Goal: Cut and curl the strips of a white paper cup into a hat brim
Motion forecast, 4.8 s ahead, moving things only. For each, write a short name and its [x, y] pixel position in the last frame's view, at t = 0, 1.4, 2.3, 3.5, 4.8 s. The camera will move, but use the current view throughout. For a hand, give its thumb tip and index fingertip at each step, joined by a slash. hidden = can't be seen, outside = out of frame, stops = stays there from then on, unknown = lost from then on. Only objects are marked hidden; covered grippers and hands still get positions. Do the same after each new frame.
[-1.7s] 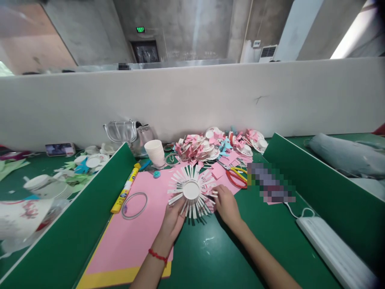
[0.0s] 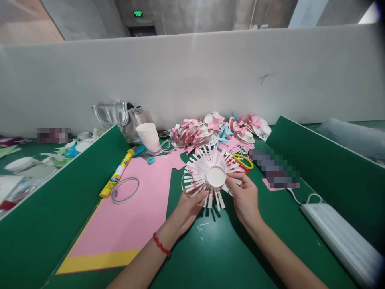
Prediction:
white paper cup cut into radial strips: [215, 177] [208, 181] [198, 179] [205, 179] [202, 188]
left hand: [207, 191]/[208, 181] [204, 192]/[202, 185] [199, 188]/[196, 185] [203, 191]/[203, 185] [203, 199]/[200, 191]
right hand: [226, 176]/[230, 176] [217, 186]/[222, 173] [222, 194]/[215, 189] [214, 190]/[215, 184] [209, 203]/[204, 204]

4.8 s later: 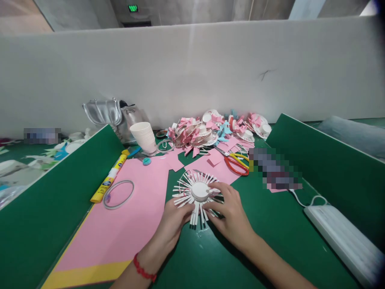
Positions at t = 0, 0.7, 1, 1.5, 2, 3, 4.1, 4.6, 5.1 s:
white paper cup cut into radial strips: [200, 192] [201, 198] [206, 207] [203, 198] [200, 196] [202, 196] [203, 203] stops
slim purple pen: hidden [209, 179] [211, 181] [222, 178] stops
left hand: [201, 204]/[198, 195] [199, 209]/[206, 202] [205, 210]/[204, 205] [203, 207]/[210, 195] [201, 228]/[214, 221] [199, 230]/[215, 223] [196, 211]/[208, 209] [202, 235]/[214, 232] [201, 234]/[212, 233]
right hand: [209, 208]/[203, 209] [226, 185]/[221, 183] [228, 187]/[222, 187] [235, 182]/[230, 183] [214, 229]/[212, 219] [218, 220]/[216, 224] [221, 234]/[213, 223] [222, 233]/[212, 222] [218, 233]/[213, 219]

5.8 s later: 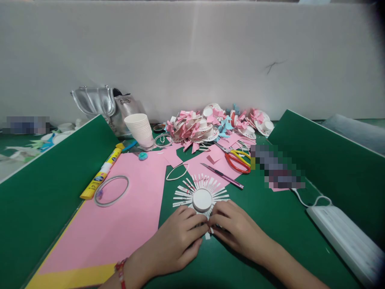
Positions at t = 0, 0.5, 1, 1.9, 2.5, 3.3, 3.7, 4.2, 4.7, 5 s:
white paper cup cut into radial strips: [202, 201] [201, 201] [203, 202] [187, 175] [183, 172] [180, 170] stops
scissors with red and yellow handles: [235, 158] [235, 158] [236, 158] [256, 167] [244, 166] [259, 205] [248, 208] stops
small white paper hat with blue bow: hidden hidden hidden [236, 183] [234, 170] [213, 115] stops
left hand: [202, 237]/[216, 235] [202, 238]/[215, 233] [204, 215]/[209, 190] [196, 184]/[188, 165] [193, 181]/[185, 164] [188, 180]/[183, 161] [189, 180]/[180, 162] [192, 177]/[182, 161] [192, 174]/[180, 159] [194, 177]/[182, 161]
right hand: [212, 226]/[211, 229] [216, 222]/[217, 230] [237, 169]/[231, 169] [244, 169]/[242, 165] [234, 166]/[236, 158] [251, 215]/[241, 206] [237, 218]/[237, 221] [240, 219]/[234, 207] [249, 224]/[238, 214] [244, 223]/[236, 215]

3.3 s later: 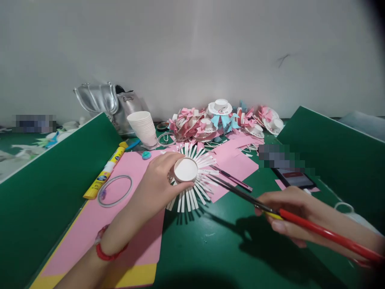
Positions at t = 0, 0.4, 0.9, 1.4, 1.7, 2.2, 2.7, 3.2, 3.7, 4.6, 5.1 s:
scissors with red and yellow handles: [277, 214] [263, 217] [262, 216] [267, 217] [265, 218] [263, 217] [263, 219] [263, 219] [263, 219] [255, 219] [256, 220]
left hand: [194, 183]/[189, 162] [196, 183]/[186, 163] [199, 179]/[187, 162] [198, 176]/[186, 160] [202, 179]/[188, 162] [205, 184]/[191, 163] [203, 183]/[191, 163] [202, 184]/[191, 163] [199, 181]/[193, 163] stops
right hand: [267, 225]/[253, 212] [249, 227]/[248, 228] [252, 226]/[244, 212] [264, 234]/[250, 221] [258, 233]/[246, 222] [255, 238]/[250, 225] [254, 238]/[253, 228] [252, 238]/[253, 229] [249, 236]/[252, 230] [242, 230]/[238, 224] [242, 229]/[241, 225]

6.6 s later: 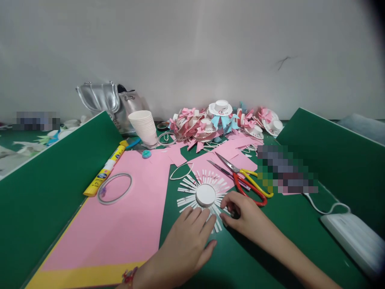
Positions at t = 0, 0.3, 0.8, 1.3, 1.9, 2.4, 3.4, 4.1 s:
white paper cup cut into radial strips: [206, 195] [205, 195] [205, 195] [206, 196] [193, 178] [185, 167] [189, 171] [182, 165]
scissors with red and yellow handles: [243, 178] [243, 178] [243, 178] [241, 177] [282, 187] [258, 215] [256, 216] [266, 216]
left hand: [217, 240]/[221, 220] [217, 241]/[222, 215] [218, 242]/[221, 218] [198, 205]/[207, 198] [200, 190]/[198, 165] [191, 180]/[190, 153] [195, 184]/[194, 158] [187, 175]/[191, 155]
right hand: [226, 214]/[223, 210] [226, 216]/[223, 213] [230, 216]/[225, 210] [253, 186]/[248, 175] [258, 187]/[252, 168] [247, 230]/[251, 230] [242, 228]/[250, 232] [260, 243]/[253, 223]

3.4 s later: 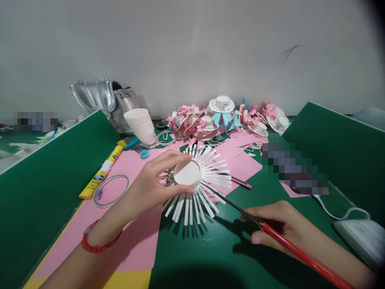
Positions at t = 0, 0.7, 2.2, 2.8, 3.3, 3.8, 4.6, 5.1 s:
white paper cup cut into radial strips: [187, 174] [179, 168] [189, 177] [188, 177] [188, 175] [183, 174] [186, 177] [190, 184]
scissors with red and yellow handles: [263, 226] [275, 227] [265, 226] [265, 226] [268, 228] [278, 224] [279, 220] [264, 189]
left hand: [194, 189]/[193, 160] [185, 178]/[189, 156] [193, 192]/[196, 162] [193, 191]/[196, 162] [192, 189]/[195, 162] [188, 185]/[195, 163] [186, 186]/[200, 168] [190, 193]/[204, 175]
right hand: [247, 239]/[256, 242] [268, 260]/[259, 233] [256, 245]/[247, 230] [253, 245]/[255, 242] [256, 249]/[258, 243] [274, 260]/[260, 215] [271, 245]/[270, 230] [259, 190]/[257, 178]

